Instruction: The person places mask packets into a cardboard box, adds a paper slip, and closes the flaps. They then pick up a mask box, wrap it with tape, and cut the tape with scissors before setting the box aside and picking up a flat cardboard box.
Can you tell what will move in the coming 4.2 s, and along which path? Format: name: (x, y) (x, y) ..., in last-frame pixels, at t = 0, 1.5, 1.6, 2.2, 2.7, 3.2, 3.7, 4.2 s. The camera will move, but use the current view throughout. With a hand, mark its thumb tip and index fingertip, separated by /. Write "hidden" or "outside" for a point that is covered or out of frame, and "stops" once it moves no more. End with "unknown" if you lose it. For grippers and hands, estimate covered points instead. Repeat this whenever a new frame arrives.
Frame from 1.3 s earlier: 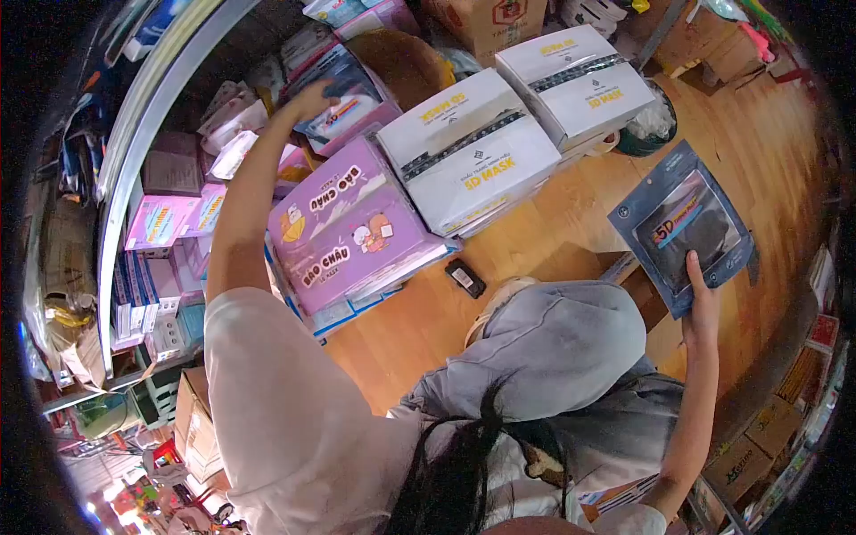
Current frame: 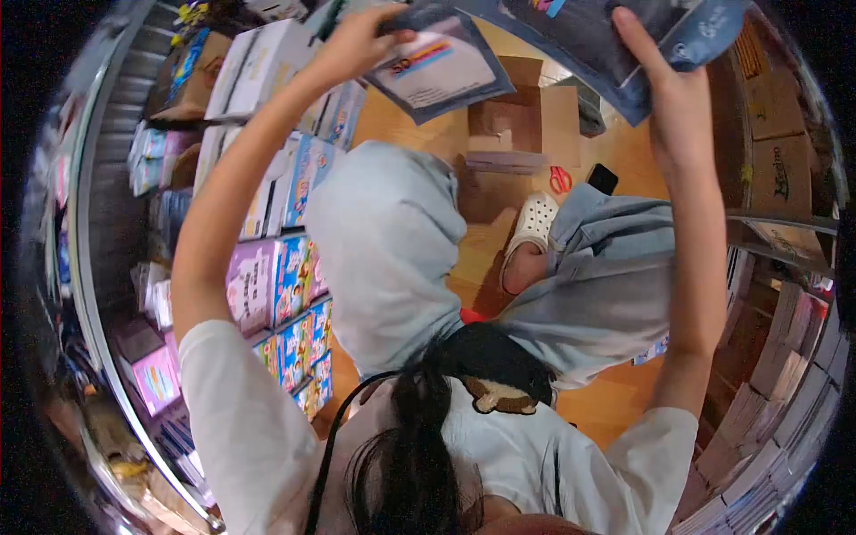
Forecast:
blue packet of black masks: (609, 27) (591, 80) (592, 81) (546, 91) (505, 115) (506, 119) (523, 113) (533, 115)
blue packet of white masks: (431, 64) (509, 123) (509, 125) (503, 73) stops
left hand: (407, 38)/(408, 15) (501, 153)/(522, 136) (501, 155)/(520, 137) (516, 83)/(520, 88) (488, 99)/(477, 90) (486, 100)/(474, 84) (504, 129)/(518, 111) (515, 131)/(507, 126)
right hand: (626, 11)/(634, 3) (601, 84)/(608, 84) (602, 84)/(607, 84) (556, 114)/(555, 120) (549, 138)/(547, 128) (549, 133)/(545, 130) (541, 114)/(536, 125) (527, 122)/(522, 135)

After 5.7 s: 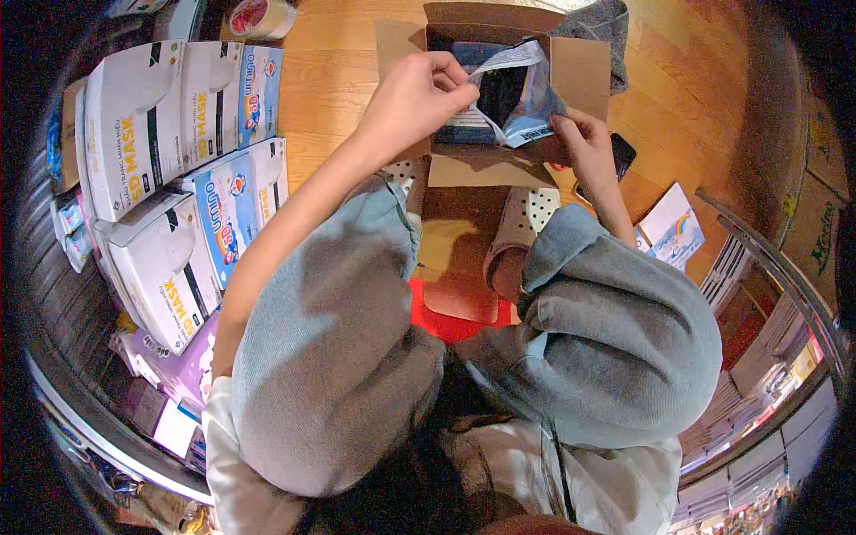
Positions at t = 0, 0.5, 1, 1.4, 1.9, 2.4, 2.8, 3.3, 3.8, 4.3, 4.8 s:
blue packet of black masks: (515, 94) (541, 101) (110, 475) (146, 418) (177, 381) (195, 388) (185, 409) stops
blue packet of white masks: hidden hidden hidden hidden hidden hidden hidden (128, 266) (104, 342) hidden hidden
left hand: (464, 91)/(459, 91) (488, 172)/(542, 92) (129, 474)/(113, 490) (153, 432)/(148, 430) (174, 391)/(173, 388) (198, 402)/(206, 404) (151, 397)/(153, 396) (136, 262)/(116, 263) (96, 356)/(90, 354) unknown
right hand: (552, 119)/(543, 129) (577, 88)/(559, 94) unknown

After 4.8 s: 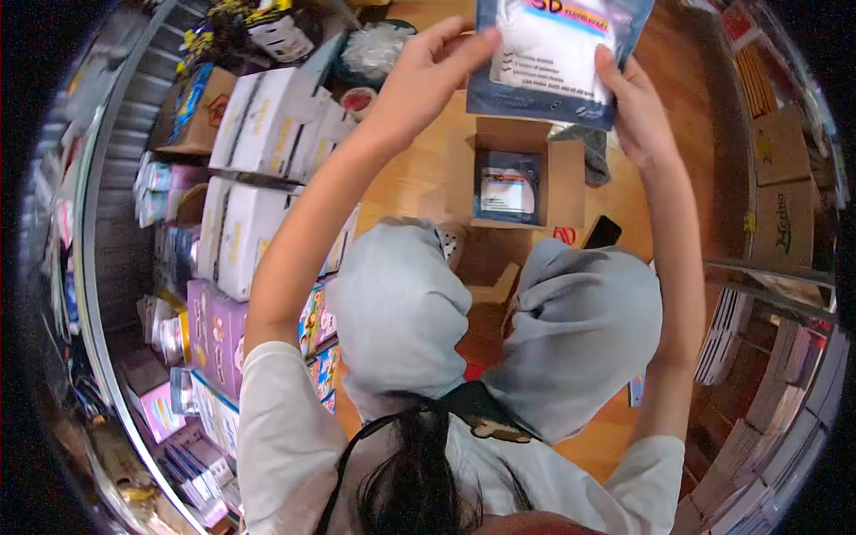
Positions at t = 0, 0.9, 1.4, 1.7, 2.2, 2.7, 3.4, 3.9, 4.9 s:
blue packet of white masks: (551, 47) (510, 170) (508, 183) (507, 181) (510, 183) (505, 184) (495, 182) (482, 177) (494, 180)
small printed cardboard box: (515, 174) (515, 174) (515, 174) (515, 174) (515, 174) (515, 174) (491, 173) (485, 173) (481, 180)
left hand: (492, 36)/(494, 36) (499, 194)/(496, 157) (506, 205)/(512, 172) (499, 201)/(514, 178) (499, 208)/(517, 185) (506, 196)/(504, 193) (483, 233)/(494, 221) (441, 182)/(449, 183) (464, 177)/(433, 150)
right hand: (599, 47)/(579, 45) (530, 183)/(542, 164) (522, 199)/(537, 179) (527, 196)/(529, 170) (504, 220)/(504, 215) (606, 227)/(613, 230) (575, 136)/(577, 128) (557, 197)/(559, 191) (531, 191)/(536, 176)

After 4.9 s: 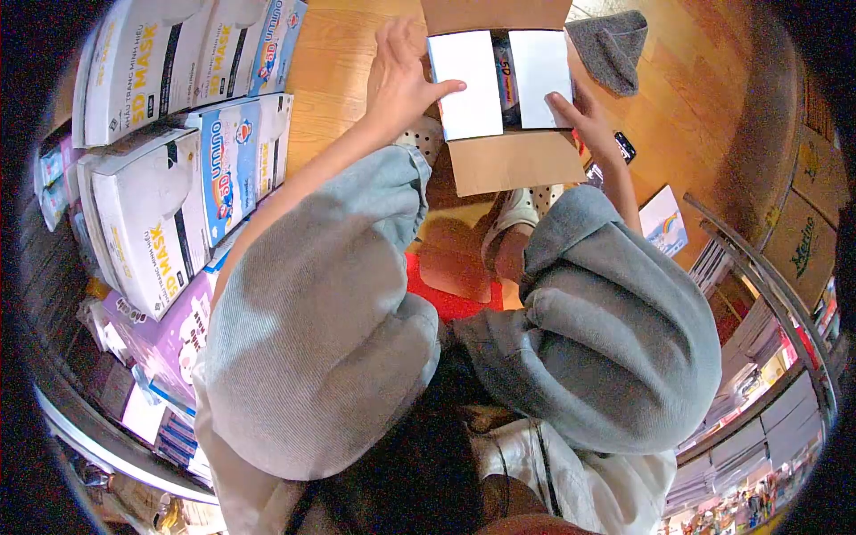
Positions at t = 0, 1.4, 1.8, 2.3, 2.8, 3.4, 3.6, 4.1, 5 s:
small printed cardboard box: (502, 87) (502, 87) (501, 88) (502, 87) (500, 86) (502, 88) (501, 87) (510, 85) (583, 261)
roll of clear packing tape: outside outside outside outside outside outside outside (447, 25) outside
left hand: (457, 65)/(410, 23) (441, 133)/(460, 74) (448, 114)/(459, 75) (444, 110)/(490, 89) (449, 112)/(485, 90) outside outside (384, 64)/(382, 39) outside
right hand: (552, 95)/(556, 73) (547, 101)/(589, 62) (551, 93)/(578, 50) unknown

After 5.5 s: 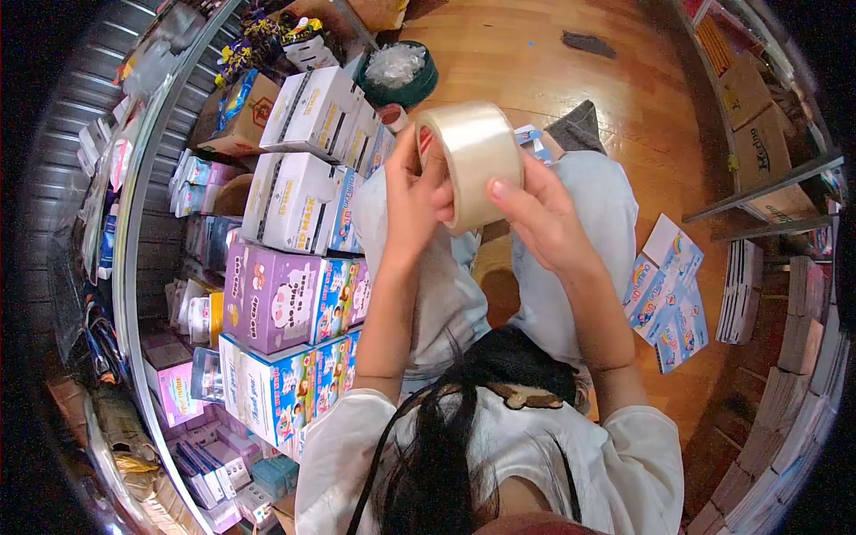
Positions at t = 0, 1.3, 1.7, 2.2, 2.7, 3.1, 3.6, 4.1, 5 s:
roll of clear packing tape: (469, 165) (471, 160) (475, 165) (476, 166) (476, 166) (475, 166) (475, 168) (449, 153) (469, 150)
left hand: (443, 137)/(452, 123) (445, 137)/(457, 143) (448, 141)/(460, 149) (455, 145)/(458, 145) (452, 142)/(461, 154) (449, 140)/(462, 146) (450, 143)/(463, 149) (434, 144)/(435, 126) (450, 176)/(450, 158)
right hand: (492, 183)/(462, 154) (496, 190)/(468, 142) (500, 189)/(472, 152) (499, 191)/(473, 155) (506, 185)/(476, 149) (503, 189)/(475, 157) (506, 188)/(473, 146) (466, 203)/(463, 160) (474, 200)/(483, 161)

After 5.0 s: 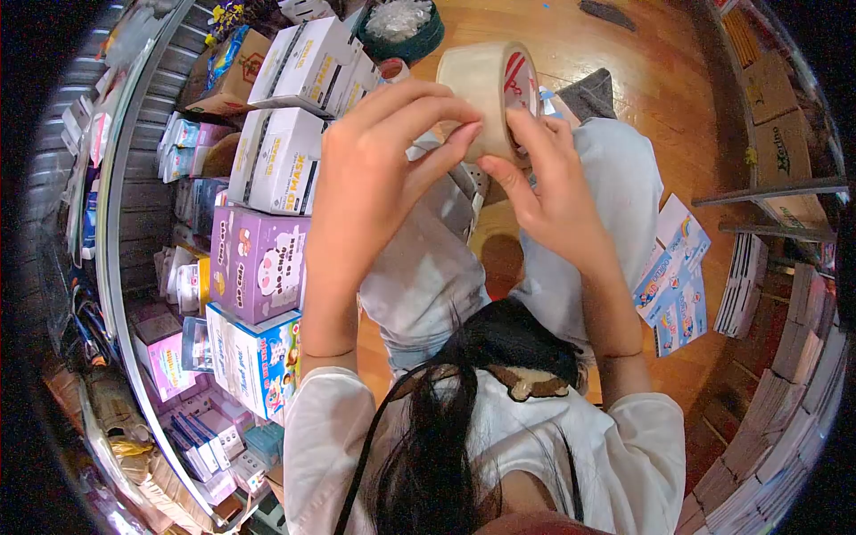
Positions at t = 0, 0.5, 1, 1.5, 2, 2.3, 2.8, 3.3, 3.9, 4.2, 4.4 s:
roll of clear packing tape: (490, 100) (491, 107) (485, 109) (494, 111) (495, 108) (503, 107) (519, 98) (522, 95) (517, 94) (524, 99) (524, 99)
left hand: (459, 133)/(460, 110) (454, 132)/(457, 116) (455, 132)/(458, 114) (456, 132)/(458, 115) (473, 122)/(469, 100) (481, 126)/(489, 85) (519, 124)/(518, 82) (520, 123)/(524, 88) (489, 104)/(504, 82) (487, 112)/(497, 86) (499, 101)/(492, 84)
right hand: (486, 163)/(499, 118) (484, 166)/(498, 123) (482, 166)/(495, 122) (487, 167)/(498, 125) (488, 159)/(498, 118) (492, 155)/(504, 122) (512, 134)/(519, 102) (515, 135)/(520, 102) (503, 150)/(522, 106) (503, 153)/(523, 112) (504, 154)/(522, 113)

